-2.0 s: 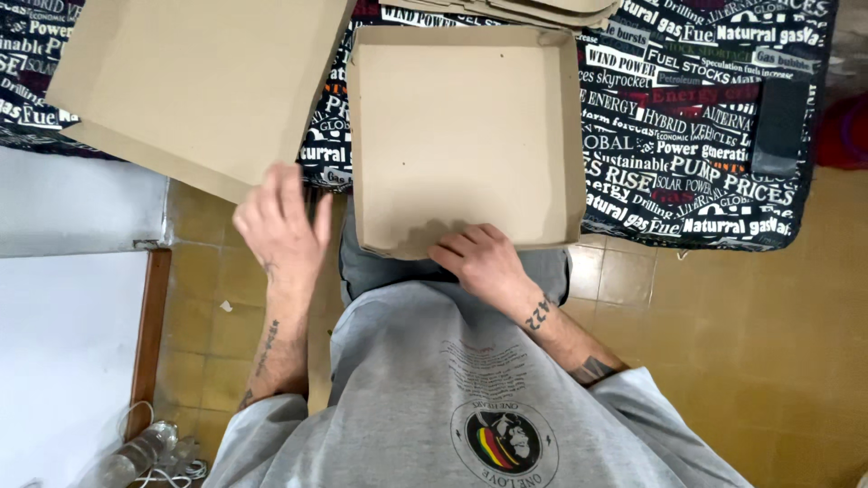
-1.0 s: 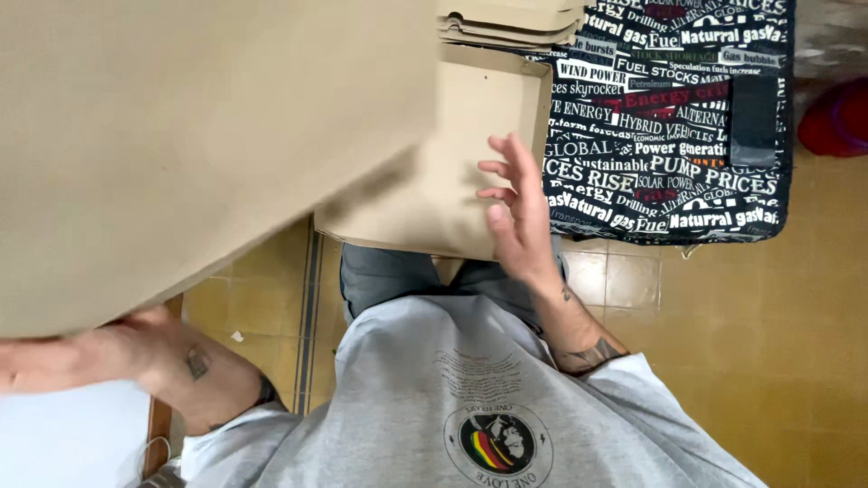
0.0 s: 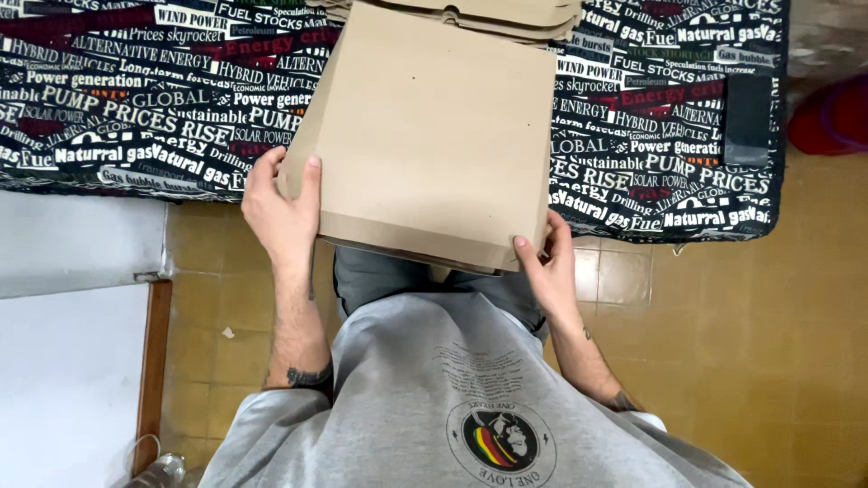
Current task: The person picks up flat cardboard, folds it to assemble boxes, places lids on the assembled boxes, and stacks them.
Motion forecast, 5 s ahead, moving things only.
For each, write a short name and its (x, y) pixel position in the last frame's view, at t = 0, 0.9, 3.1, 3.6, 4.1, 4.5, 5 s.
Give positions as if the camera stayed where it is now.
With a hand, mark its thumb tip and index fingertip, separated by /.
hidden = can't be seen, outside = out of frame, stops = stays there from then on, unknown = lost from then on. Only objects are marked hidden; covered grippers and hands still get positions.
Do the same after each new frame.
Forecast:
brown cardboard box lid: (437, 138) (423, 166) outside outside hidden hidden hidden
left hand: (315, 158)/(284, 149) (293, 192)/(295, 189) outside outside unknown
right hand: (517, 238)/(544, 212) (482, 280)/(508, 229) unknown

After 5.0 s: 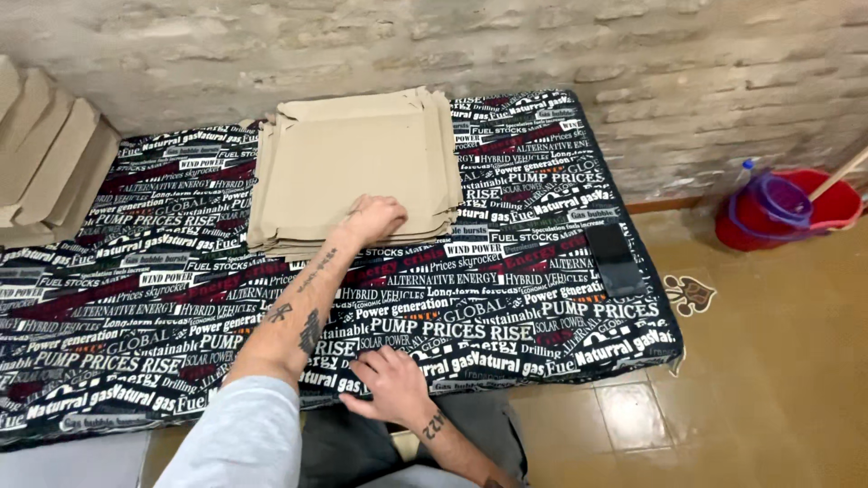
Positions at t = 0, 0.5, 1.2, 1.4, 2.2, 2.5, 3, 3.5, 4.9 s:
brown cardboard sheet folding into a lid: (358, 165) (354, 161) (372, 254) (374, 253) (377, 258) (385, 258) (393, 257) (372, 284) (383, 313)
left hand: (407, 226)/(404, 225) (394, 214)/(397, 218) (346, 373)/(336, 357) (336, 382)/(335, 379) (328, 383)/(325, 385) (334, 375)/(329, 379) (343, 384)/(336, 385) (283, 379)/(283, 350) (291, 425)/(301, 415)
right hand: (341, 392)/(352, 366) (337, 394)/(347, 368) (378, 354)/(384, 346) (366, 400)/(365, 361) (371, 350)/(380, 350) (365, 366)/(371, 364) (370, 371)/(363, 371) (385, 401)/(386, 408) (368, 429)/(364, 438)

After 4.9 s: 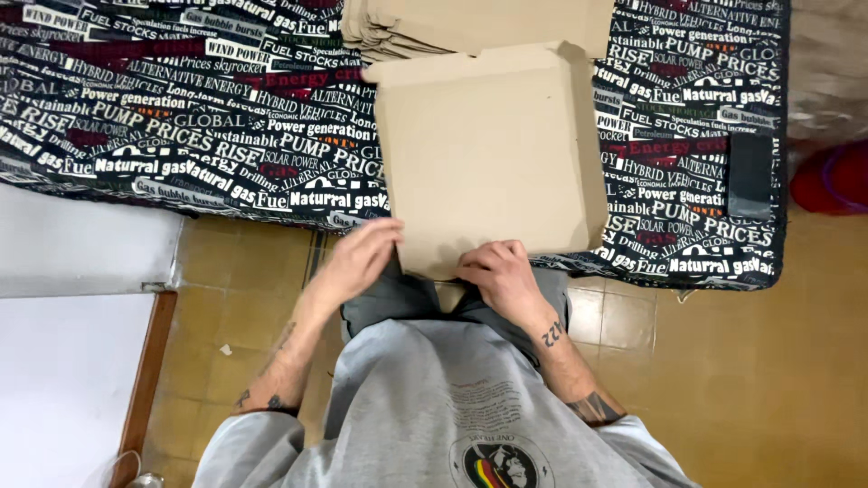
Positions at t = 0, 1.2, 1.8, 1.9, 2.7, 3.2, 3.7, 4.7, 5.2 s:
brown cardboard sheet folding into a lid: (486, 160) (502, 173) (443, 211) (437, 201) (489, 171) (485, 171) (274, 143) (182, 115) (182, 115)
brown cardboard sheet folding into a base: (488, 19) (488, 19) (488, 19) (488, 19) (488, 19) (488, 19) (488, 19) outside outside
left hand: (391, 245)/(403, 238) (409, 263)/(409, 260) (325, 247)/(335, 224) (325, 248)/(326, 234) (384, 262)/(385, 261) (393, 261)/(391, 254) (187, 241)/(177, 229) (531, 76)/(535, 53) (560, 48)/(559, 52)
right hand: (468, 269)/(459, 276) (475, 271)/(462, 266) (465, 327)/(463, 323) (498, 298)/(500, 297) (462, 265)/(451, 261) (447, 272)/(439, 268) (513, 237)/(516, 214) (568, 209)/(573, 194) (569, 206)/(575, 192)

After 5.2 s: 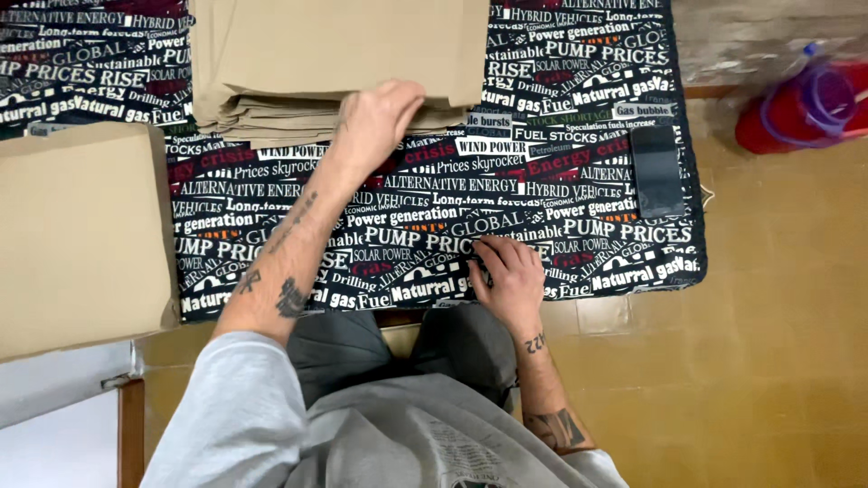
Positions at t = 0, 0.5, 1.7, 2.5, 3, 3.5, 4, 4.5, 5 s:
brown cardboard sheet folding into a base: (346, 34) (366, 165) (375, 209) (341, 251) (375, 258) (382, 249) (355, 287) (369, 295) (366, 249)
left hand: (422, 103)/(424, 105) (407, 294)/(412, 276) (321, 315)/(320, 313) (278, 350)/(272, 342) (292, 399)/(284, 345) (318, 363)/(313, 364) (247, 350)/(262, 331) (250, 351)/(249, 331) (296, 372)/(294, 369)
right hand: (473, 259)/(475, 245) (445, 286)/(434, 275) (380, 305)/(364, 301) (448, 314)/(446, 319) (385, 348)/(373, 344) (381, 351)/(370, 348) (374, 408)/(375, 408) (435, 396)/(441, 403) (376, 357)/(370, 339)

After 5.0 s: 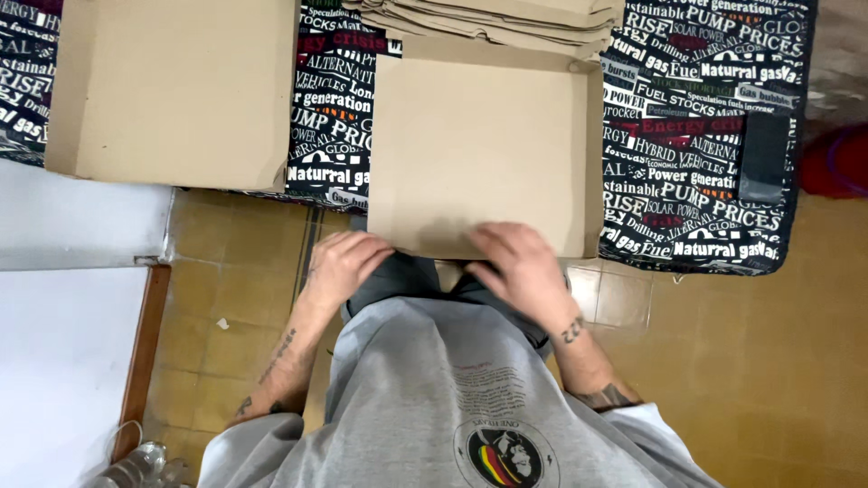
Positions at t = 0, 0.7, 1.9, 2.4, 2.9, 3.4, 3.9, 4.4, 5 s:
brown cardboard sheet folding into a lid: (174, 81) (174, 81) (283, 53) (505, 134) (479, 149) (467, 139) (470, 136) (470, 130) (464, 133)
brown cardboard sheet folding into a base: (483, 149) (496, 148) (489, 186) (371, 136) hidden hidden hidden hidden hidden
left hand: (390, 250)/(388, 248) (408, 254)/(411, 252) (162, 225)/(160, 166) (382, 210)/(360, 196) (368, 215)/(341, 196) (355, 217)/(332, 196) (378, 150)/(349, 124) (397, 9)/(373, 36) (377, 7)/(368, 26)
right hand: (473, 251)/(472, 233) (456, 256)/(446, 258) (549, 243)/(576, 182) (589, 245)/(609, 220) (566, 245)/(581, 218) (560, 241)/(569, 214) (561, 174)/(582, 152) (583, 36)/(567, 66) (581, 40)/(578, 58)

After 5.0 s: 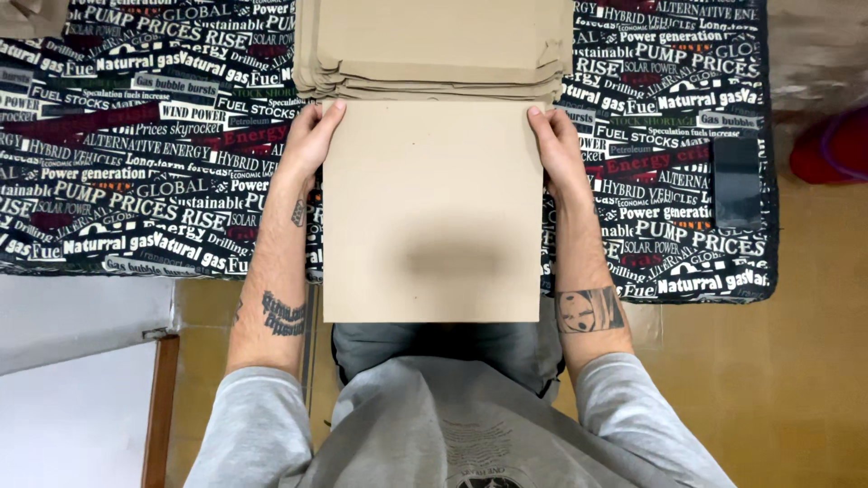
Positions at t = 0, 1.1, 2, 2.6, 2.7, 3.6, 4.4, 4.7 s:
brown cardboard sheet folding into a lid: (433, 210) (433, 225) (436, 243) (436, 248) (435, 247) (412, 256) (417, 262) (381, 151)
left hand: (337, 105)/(332, 120) (343, 124)/(351, 115) (375, 158)/(382, 147) (443, 154)/(436, 153) (442, 157)/(421, 163) (391, 160)/(383, 151) (300, 178)/(304, 159) (163, 227)/(231, 210)
right hand: (535, 109)/(536, 124) (534, 118)/(523, 111) (521, 122)/(508, 115) (507, 125)/(494, 122) (508, 124)/(495, 121) (487, 150)/(482, 131) (488, 145)/(476, 134) (530, 115)/(523, 108)

